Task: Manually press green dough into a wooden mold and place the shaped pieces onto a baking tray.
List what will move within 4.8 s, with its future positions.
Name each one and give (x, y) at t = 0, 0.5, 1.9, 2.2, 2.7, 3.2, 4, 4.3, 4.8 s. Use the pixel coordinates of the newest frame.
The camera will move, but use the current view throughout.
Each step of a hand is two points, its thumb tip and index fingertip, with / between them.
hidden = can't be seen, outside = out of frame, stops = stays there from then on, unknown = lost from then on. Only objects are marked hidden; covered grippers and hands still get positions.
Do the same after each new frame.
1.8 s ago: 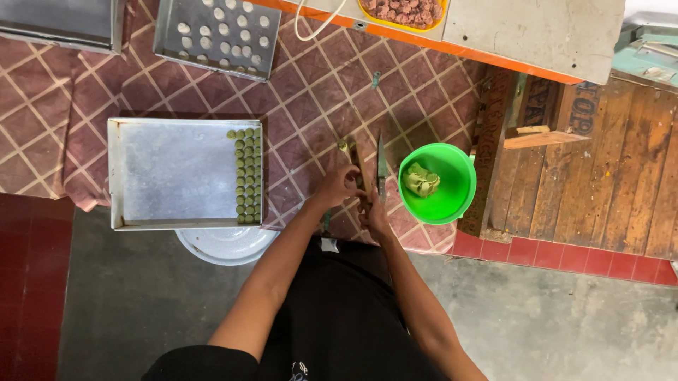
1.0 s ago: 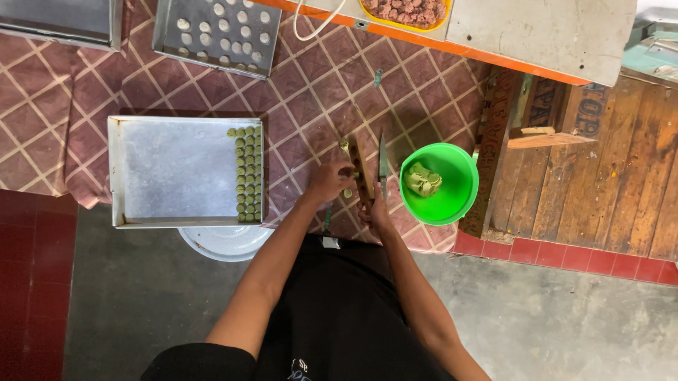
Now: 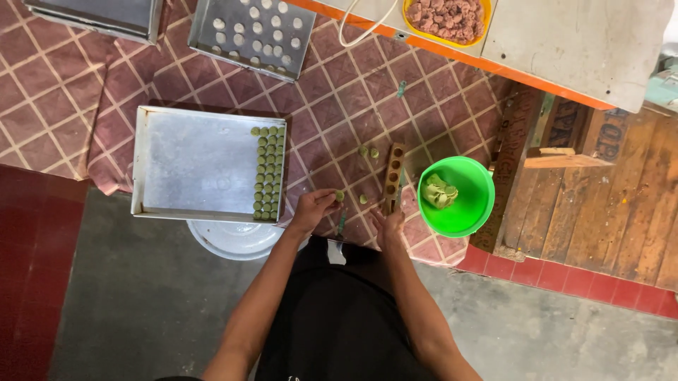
molded green dough piece: (340, 196) (342, 205) (255, 142) (248, 139) (248, 144) stops
molded green dough piece: (363, 199) (363, 199) (363, 199) (363, 199) (360, 200) (346, 204) (256, 163) (261, 157) (262, 163)
left hand: (333, 196)/(339, 192) (342, 203)/(343, 197) (273, 154)/(264, 147) (270, 152)/(260, 146) (265, 162)/(257, 143) (302, 203)/(299, 190) (274, 174)/(267, 165) (273, 166)/(266, 153) (265, 172)/(263, 161)
right hand: (397, 206)/(390, 202) (351, 201)/(348, 195) (386, 208)/(390, 201) (383, 211)/(387, 207) (362, 214)/(375, 197) (361, 202)/(359, 196) (350, 190)/(349, 183) (383, 195)/(381, 191) (385, 176)/(392, 161)

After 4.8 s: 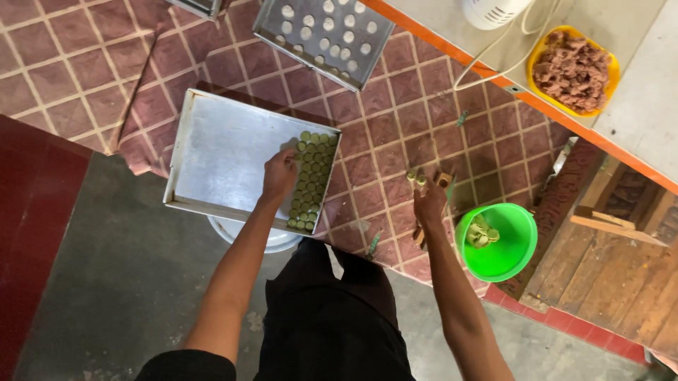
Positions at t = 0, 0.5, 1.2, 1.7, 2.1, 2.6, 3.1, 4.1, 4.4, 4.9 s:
molded green dough piece: (422, 180) (428, 181) (355, 212) (304, 173) (295, 164) stops
molded green dough piece: (411, 176) (411, 176) (411, 176) (411, 176) (411, 176) (411, 176) (418, 176) (315, 190) (292, 174) (290, 171)
left hand: (293, 162)/(293, 149) (292, 166)/(286, 150) (351, 222)/(350, 207) (307, 175)/(299, 169) (296, 167)/(292, 159) (300, 171)/(295, 164) (299, 181)/(294, 169) (312, 190)/(312, 190) (290, 173)/(290, 172) (289, 168)/(289, 167)
right hand: (415, 189)/(426, 175) (422, 179)/(426, 173) (349, 208)/(354, 202) (387, 206)/(390, 202) (403, 214)/(404, 212) (397, 210)/(397, 207) (410, 176)/(419, 168) (345, 209)/(349, 188) (360, 213)/(365, 194) (373, 220)/(380, 205)

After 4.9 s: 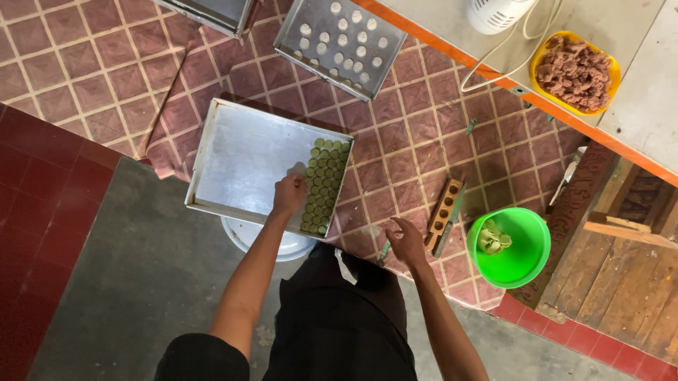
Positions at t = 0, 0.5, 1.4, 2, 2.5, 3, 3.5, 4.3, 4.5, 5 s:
wooden mold with round cavities: (445, 211) (445, 211) (445, 211) (443, 211) (438, 204) (438, 224) (416, 223) (431, 226) (435, 230) (464, 236)
pinch of green dough: hidden hidden hidden hidden (478, 241) (472, 243) (417, 230) (409, 223) (408, 220) (418, 228)
left hand: (305, 180)/(305, 180) (305, 183)/(307, 171) (381, 223)/(378, 211) (409, 230)/(403, 217) (405, 217)/(400, 218) (397, 238)/(390, 226) (384, 236)/(377, 231) (393, 240)/(383, 233) (397, 243)/(387, 235) (410, 251)/(400, 241)
right hand: (386, 229)/(393, 215) (398, 233)/(404, 221) (487, 238)/(502, 235) (471, 228)/(471, 221) (485, 232)/(475, 222) (476, 244)/(475, 227) (411, 235)/(407, 218) (414, 229)/(420, 211) (438, 215)/(437, 206) (425, 227)/(415, 216)

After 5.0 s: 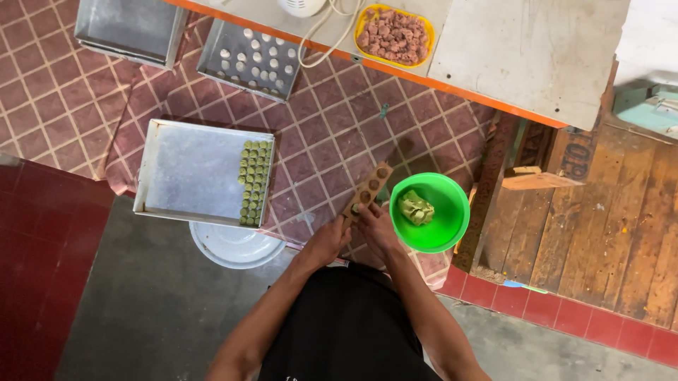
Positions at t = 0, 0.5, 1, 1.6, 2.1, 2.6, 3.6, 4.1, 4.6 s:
wooden mold with round cavities: (367, 195) (372, 198) (373, 199) (371, 204) (389, 211) (388, 206) (400, 203) (419, 207) (404, 206)
pinch of green dough: (357, 208) (362, 212) (362, 217) (359, 223) (374, 229) (374, 225) (387, 221) (389, 224) (390, 227)
pinch of green dough: hidden hidden hidden hidden (415, 210) (420, 219) (400, 226) (400, 227) hidden
left hand: (350, 230)/(343, 224) (354, 235)/(345, 225) (360, 233)/(351, 226) (360, 223)/(364, 228) (379, 227)/(374, 232) (372, 218)/(373, 222) (381, 216)/(386, 224) (394, 220)/(396, 229) (386, 221)/(389, 230)
right hand: (361, 206)/(355, 199) (360, 211)/(358, 201) (368, 210)/(362, 203) (402, 209)/(411, 204) (406, 213)/(421, 198) (422, 213)/(420, 204) (405, 230)/(413, 211) (404, 224)/(400, 215) (404, 235)/(397, 221)

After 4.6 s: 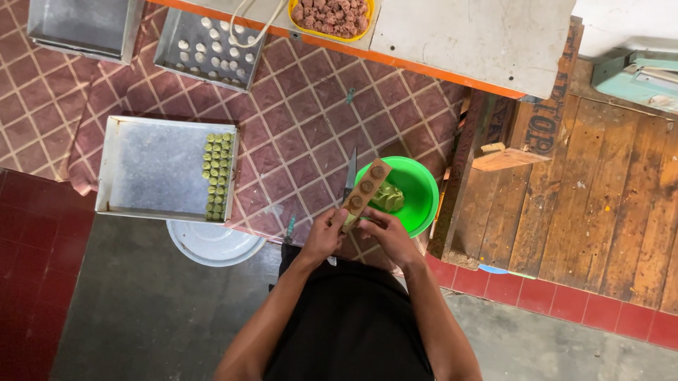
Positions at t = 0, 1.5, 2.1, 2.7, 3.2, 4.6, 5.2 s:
wooden mold with round cavities: (361, 195) (352, 194) (349, 197) (342, 196) (336, 193) (337, 190) (338, 195)
pinch of green dough: (349, 217) (336, 215) (335, 217) (329, 217) (322, 215) stops
pinch of green dough: hidden hidden hidden hidden (395, 200) (338, 198) (331, 200)
left hand: (343, 211)/(349, 220) (337, 210)/(340, 223) (322, 206)/(332, 228) (316, 207)/(330, 222) (310, 205)/(324, 216) (311, 194)/(321, 213) (318, 199)/(314, 219)
right hand: (362, 224)/(358, 211) (387, 207)/(393, 187) (396, 197)/(396, 195) (388, 211)/(393, 192) (394, 199)/(391, 197) (335, 209)/(338, 189) (329, 207)/(326, 197)

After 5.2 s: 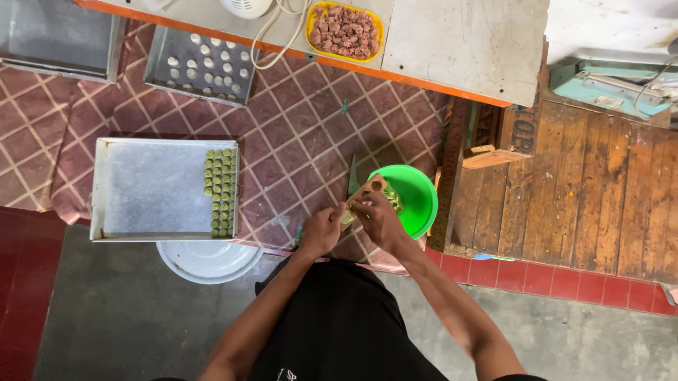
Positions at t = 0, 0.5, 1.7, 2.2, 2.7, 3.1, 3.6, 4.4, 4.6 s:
left hand: (344, 205)/(336, 225) (334, 202)/(340, 226) (356, 216)/(339, 213) (341, 212)/(333, 221) (347, 216)/(339, 226) (346, 213)/(342, 223) stops
right hand: (355, 212)/(351, 203) (370, 206)/(386, 186) (359, 202)/(359, 191) (389, 198)/(383, 188) (377, 217)/(395, 182) (366, 196)/(381, 179) (374, 192)/(380, 193) (382, 198)/(380, 185) (379, 193)/(376, 189)

